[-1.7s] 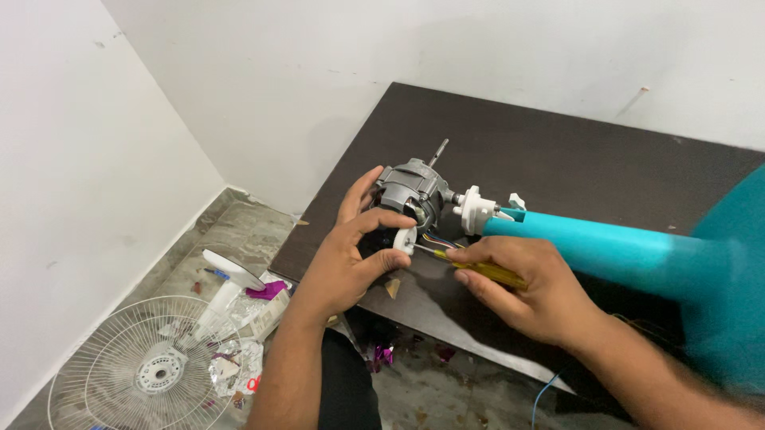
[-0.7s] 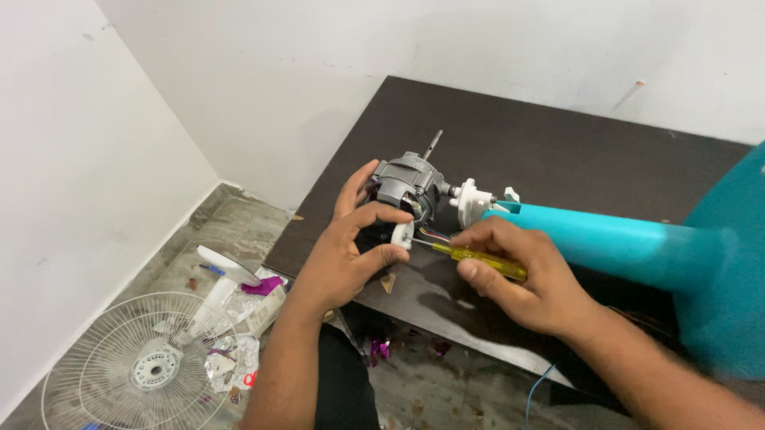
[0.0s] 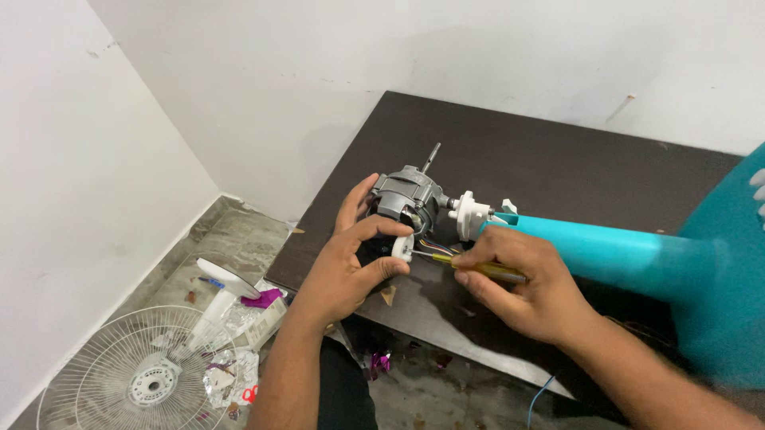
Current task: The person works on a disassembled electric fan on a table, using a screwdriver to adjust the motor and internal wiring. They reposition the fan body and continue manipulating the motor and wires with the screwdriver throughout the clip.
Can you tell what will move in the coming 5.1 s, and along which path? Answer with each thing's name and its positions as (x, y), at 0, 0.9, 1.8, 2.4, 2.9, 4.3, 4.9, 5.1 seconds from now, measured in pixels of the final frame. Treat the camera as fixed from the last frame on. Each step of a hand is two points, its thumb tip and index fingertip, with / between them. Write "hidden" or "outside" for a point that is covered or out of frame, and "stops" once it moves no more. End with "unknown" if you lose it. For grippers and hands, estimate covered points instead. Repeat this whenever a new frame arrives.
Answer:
right hand: (465, 278)/(465, 262) (468, 262)/(465, 262) (471, 269)/(464, 262) (466, 272)/(456, 261) (465, 286)/(452, 266) (463, 275)/(452, 253) (466, 271)/(456, 251) (462, 284)/(459, 264)

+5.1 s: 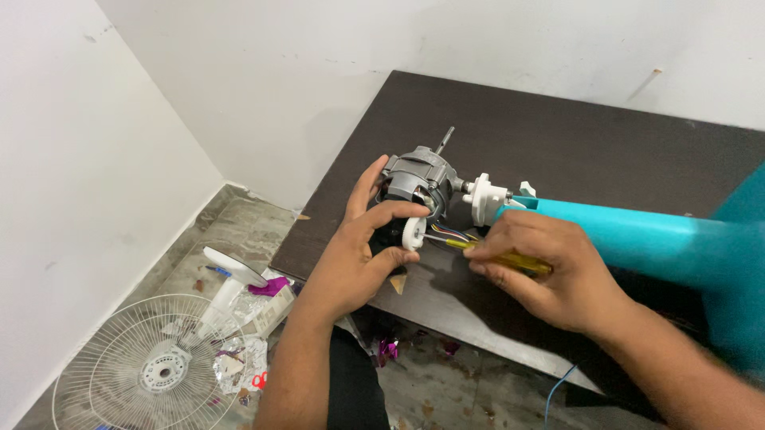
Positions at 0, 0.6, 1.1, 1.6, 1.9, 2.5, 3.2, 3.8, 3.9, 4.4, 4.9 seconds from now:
yellow-handled screwdriver: (478, 250) (477, 252) (477, 250) (480, 247) (476, 247) (495, 254) (481, 248) (468, 243) (473, 247) (482, 244) (496, 245)
left hand: (415, 262)/(425, 215) (413, 264)/(424, 217) (412, 263)/(425, 215) (413, 263)/(423, 216) (413, 262)/(423, 215) (418, 257)/(427, 213) (416, 261)/(422, 214) (415, 260)/(421, 215) (415, 259)/(420, 214) (423, 259)/(429, 210) (431, 262)/(437, 213)
right hand: (477, 274)/(473, 252) (481, 259)/(469, 248) (486, 260)/(477, 248) (482, 266)/(470, 249) (480, 258)/(472, 244) (483, 270)/(480, 256) (492, 253)/(493, 243) (479, 232)/(483, 263) (471, 239)/(476, 253) (487, 242)/(492, 248) (493, 246)/(485, 238)

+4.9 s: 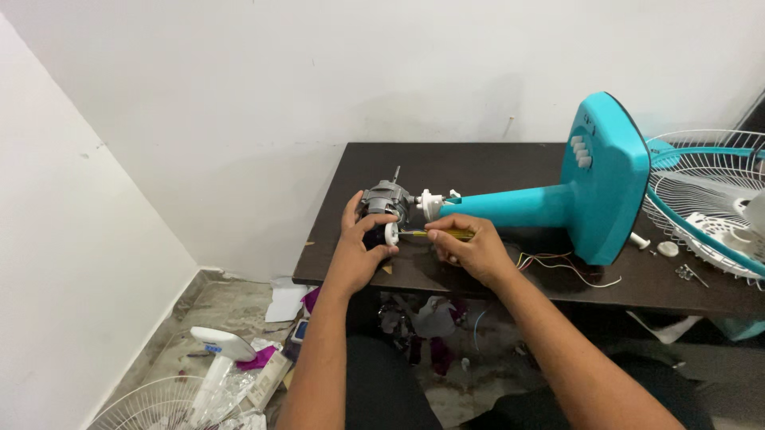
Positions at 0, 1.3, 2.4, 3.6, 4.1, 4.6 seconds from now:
right hand: (433, 234)/(428, 232) (433, 240)/(433, 236) (428, 221)/(433, 234) (433, 218)/(441, 234) (432, 228)/(432, 234) (431, 237)/(430, 232)

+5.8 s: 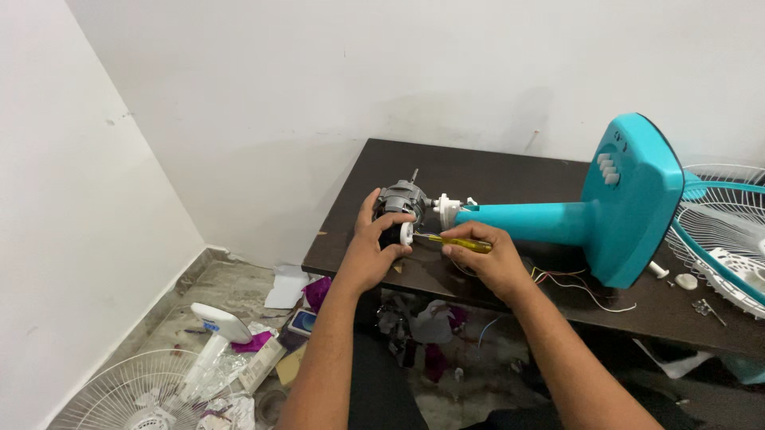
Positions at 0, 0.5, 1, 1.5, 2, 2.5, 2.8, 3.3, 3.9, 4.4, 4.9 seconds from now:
right hand: (449, 249)/(446, 241) (451, 246)/(445, 241) (453, 235)/(444, 240) (452, 235)/(444, 240) (452, 229)/(450, 248) (458, 226)/(444, 241) (454, 235)/(447, 236) (464, 225)/(448, 242) (454, 242)/(448, 236) (455, 239)/(446, 238) (459, 234)/(448, 235)

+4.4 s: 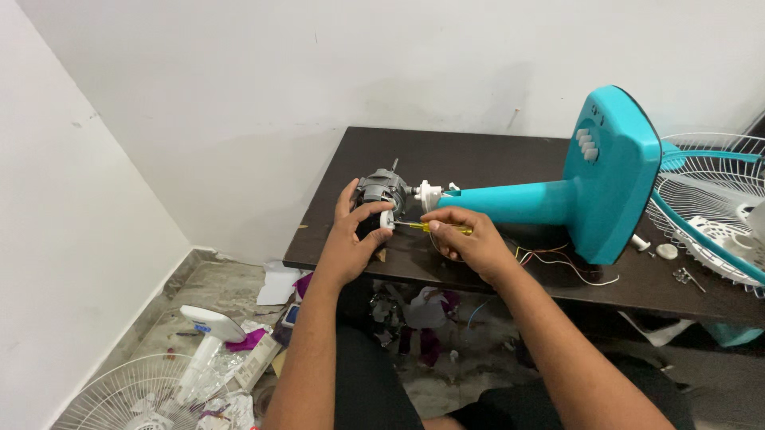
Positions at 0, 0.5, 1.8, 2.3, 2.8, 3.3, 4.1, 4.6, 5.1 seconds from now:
right hand: (435, 224)/(426, 224) (439, 219)/(428, 220) (437, 219)/(427, 228) (433, 220)/(426, 223) (432, 231)/(428, 224) (430, 233)/(425, 221) (437, 224)/(431, 221) (438, 216)/(431, 233) (432, 225)/(441, 241)

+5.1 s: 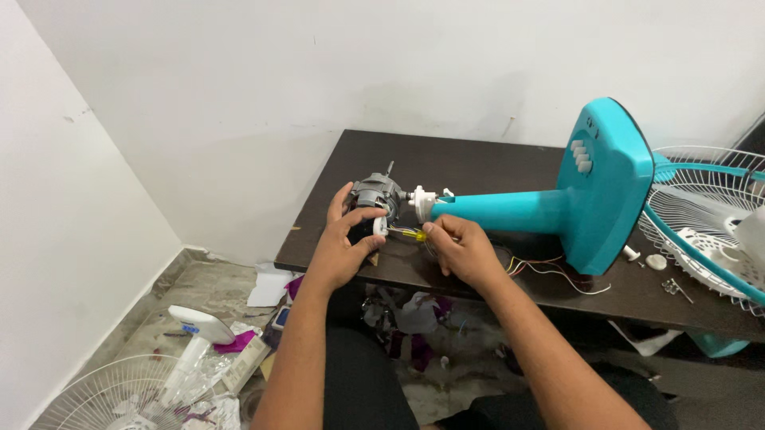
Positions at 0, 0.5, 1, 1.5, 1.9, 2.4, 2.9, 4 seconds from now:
yellow-handled screwdriver: (417, 234) (424, 230) (419, 234) (413, 240) (398, 249) (397, 247) (383, 243) (385, 247)
right hand: (426, 229)/(434, 245) (419, 235)/(416, 227) (427, 233)/(417, 231) (420, 246)/(414, 238) (398, 260)/(395, 240) (397, 260)/(396, 241) (383, 291)/(384, 250) (379, 292)/(388, 251)

